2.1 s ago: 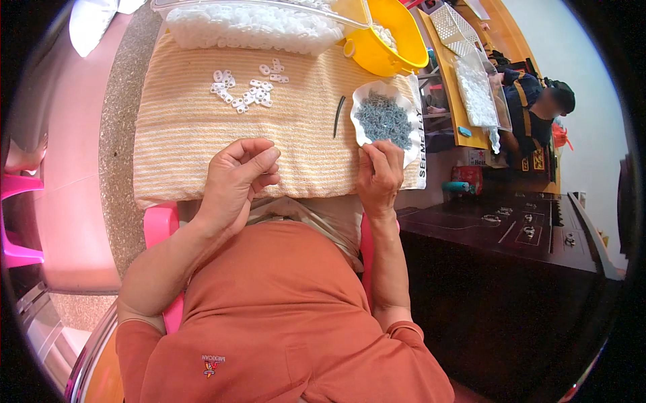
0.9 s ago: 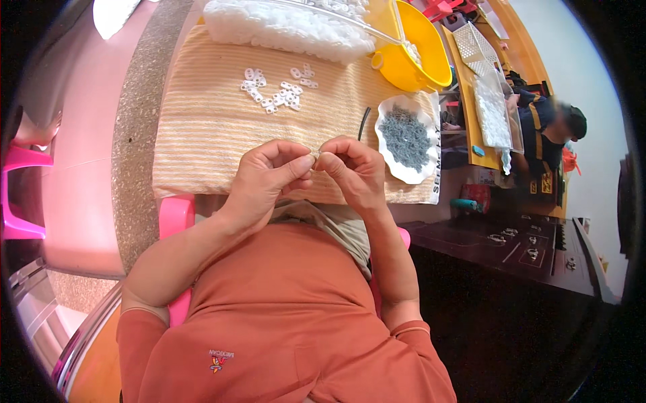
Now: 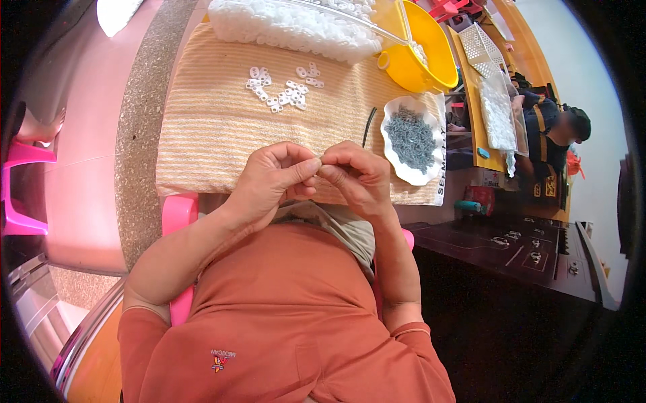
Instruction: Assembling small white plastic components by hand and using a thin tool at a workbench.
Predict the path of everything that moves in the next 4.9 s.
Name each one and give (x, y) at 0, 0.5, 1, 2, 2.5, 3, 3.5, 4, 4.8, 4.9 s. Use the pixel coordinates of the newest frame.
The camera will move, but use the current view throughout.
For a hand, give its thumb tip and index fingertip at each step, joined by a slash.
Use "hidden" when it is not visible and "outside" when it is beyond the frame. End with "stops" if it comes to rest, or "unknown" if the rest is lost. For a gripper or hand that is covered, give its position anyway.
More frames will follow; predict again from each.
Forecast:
left hand: (313, 162)/(314, 160) (314, 167)/(313, 163) (311, 164)/(310, 162) (316, 168)/(314, 166) (319, 173)/(316, 168) (320, 174)/(317, 169) (320, 176)/(320, 171) (321, 180)/(321, 175) (319, 184)/(317, 179) (319, 182)/(316, 178)
right hand: (322, 170)/(324, 164) (326, 167)/(322, 164) (321, 164)/(318, 161) (325, 163)/(321, 165) (327, 168)/(324, 167) (329, 176)/(326, 170) stops

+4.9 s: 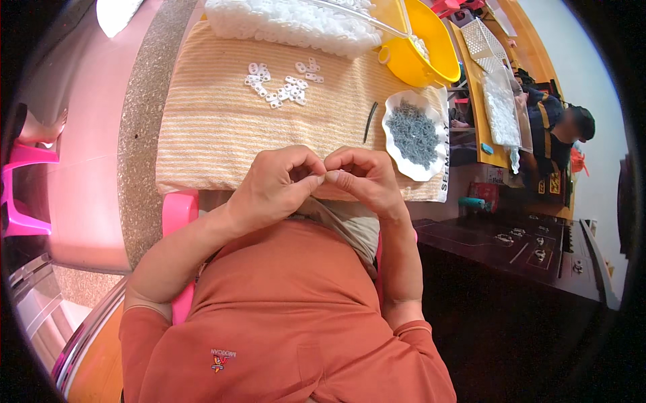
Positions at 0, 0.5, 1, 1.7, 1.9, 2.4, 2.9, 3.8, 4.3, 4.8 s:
tiny gray metal spring: hidden hidden hidden hidden (333, 119) (320, 117) stops
left hand: (319, 178)/(316, 173) (317, 170)/(316, 166) (315, 164)/(314, 159) (316, 164)/(313, 159) (317, 162)/(312, 159) (314, 156)/(311, 152) stops
right hand: (330, 176)/(326, 170) (329, 172)/(329, 167) (326, 167)/(327, 159) (335, 139)/(336, 133) (338, 124)/(340, 120) (325, 153)/(320, 146) (325, 155)/(321, 153) stops

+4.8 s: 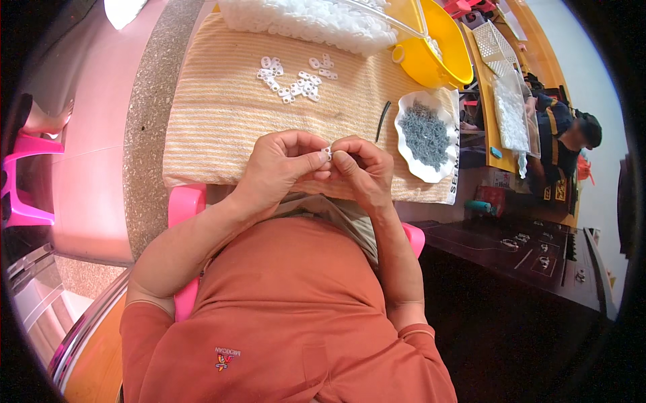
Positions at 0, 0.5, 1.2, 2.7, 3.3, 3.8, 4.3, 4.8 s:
tiny gray metal spring: (330, 156) (330, 157) (332, 156) (328, 142) hidden hidden (330, 145) (328, 143)
left hand: (324, 155)/(327, 148) (324, 157)/(326, 150) (325, 157)/(327, 150) (317, 144)/(318, 137) stops
right hand: (337, 153)/(332, 153) (335, 155)/(333, 157) (337, 155)/(333, 155) (322, 98)/(325, 92) (293, 68)/(296, 62) (274, 64)/(280, 58) (335, 98)/(334, 87) (346, 144)/(343, 134)

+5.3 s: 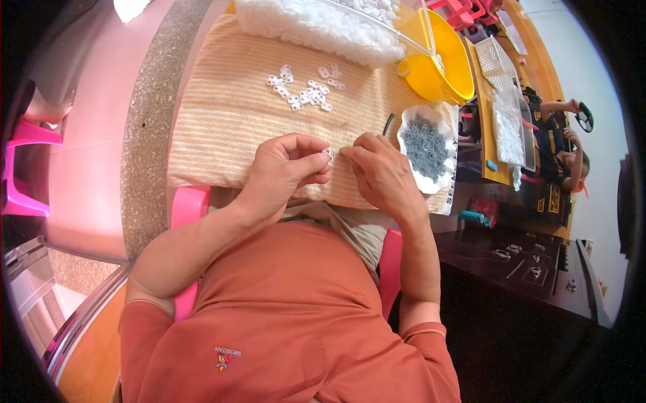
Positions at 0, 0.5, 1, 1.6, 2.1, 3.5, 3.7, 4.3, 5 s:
tiny gray metal spring: (335, 152) (335, 151) (334, 154) (334, 157) (335, 158) hidden (336, 159) (335, 161) (335, 168)
right hand: (362, 164)/(350, 153) (356, 159)/(344, 148) (348, 162)/(345, 146) unknown

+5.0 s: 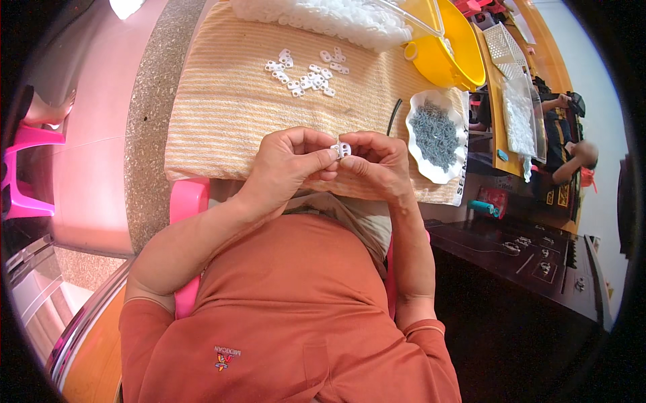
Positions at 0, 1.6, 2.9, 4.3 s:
small white plastic clip half: (335, 151) (338, 156) (344, 164) hidden
oval white plastic clip half: (344, 150) (345, 155) (347, 163) hidden
left hand: (333, 149)/(335, 146) (335, 153)/(336, 151) (343, 165)/(337, 166) (338, 152)/(335, 152)
right hand: (344, 161)/(340, 140) (346, 168)/(341, 145) (346, 180)/(342, 158) (353, 114)/(347, 108)

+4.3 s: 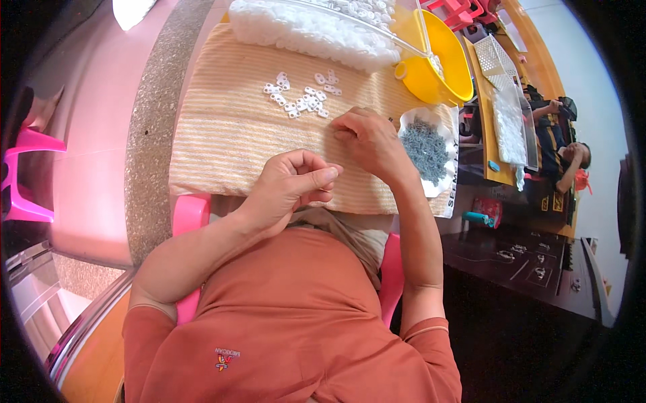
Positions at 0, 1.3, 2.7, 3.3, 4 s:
small white plastic clip half: (323, 113) (323, 113) hidden (338, 142) (333, 145)
tiny gray metal spring: hidden (333, 160) hidden hidden (342, 143)
left hand: (332, 170)/(329, 170) (323, 160)/(330, 173) (313, 114)/(310, 113) (331, 141)/(331, 139) (331, 147)/(336, 140)
right hand: (346, 133)/(341, 127) (339, 167)/(332, 159) (355, 140)/(350, 140) (358, 140)/(351, 136) (350, 145)/(344, 140)

